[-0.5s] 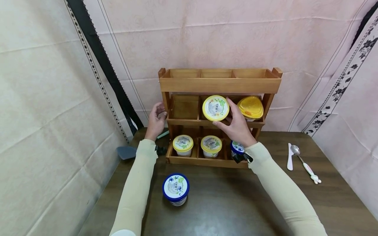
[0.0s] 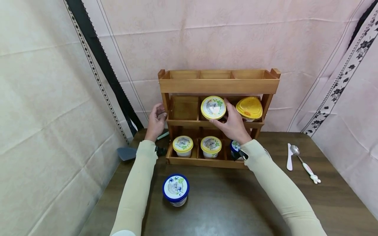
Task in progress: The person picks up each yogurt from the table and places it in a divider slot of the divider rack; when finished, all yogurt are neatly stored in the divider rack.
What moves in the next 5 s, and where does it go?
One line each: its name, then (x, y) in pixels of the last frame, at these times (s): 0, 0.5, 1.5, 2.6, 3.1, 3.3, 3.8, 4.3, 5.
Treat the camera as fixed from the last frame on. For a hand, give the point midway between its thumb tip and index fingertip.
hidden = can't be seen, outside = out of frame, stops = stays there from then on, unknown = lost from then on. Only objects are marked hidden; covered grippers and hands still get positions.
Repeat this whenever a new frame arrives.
yogurt cup with blue-rimmed lid: (176, 189) (176, 189) (176, 189) (176, 189) (176, 189) (176, 189) (176, 191) (177, 185) (182, 158)
right hand: (216, 109) (217, 110) (212, 137) (187, 165) (179, 176) (176, 180) (175, 187) (176, 181) (183, 156)

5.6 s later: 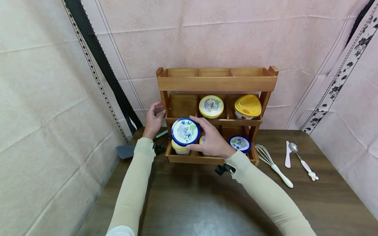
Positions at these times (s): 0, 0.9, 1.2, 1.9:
yogurt cup with blue-rimmed lid: (185, 132) (183, 108) (180, 107) (179, 107)
right hand: (186, 131) (185, 109) (181, 108) (181, 107)

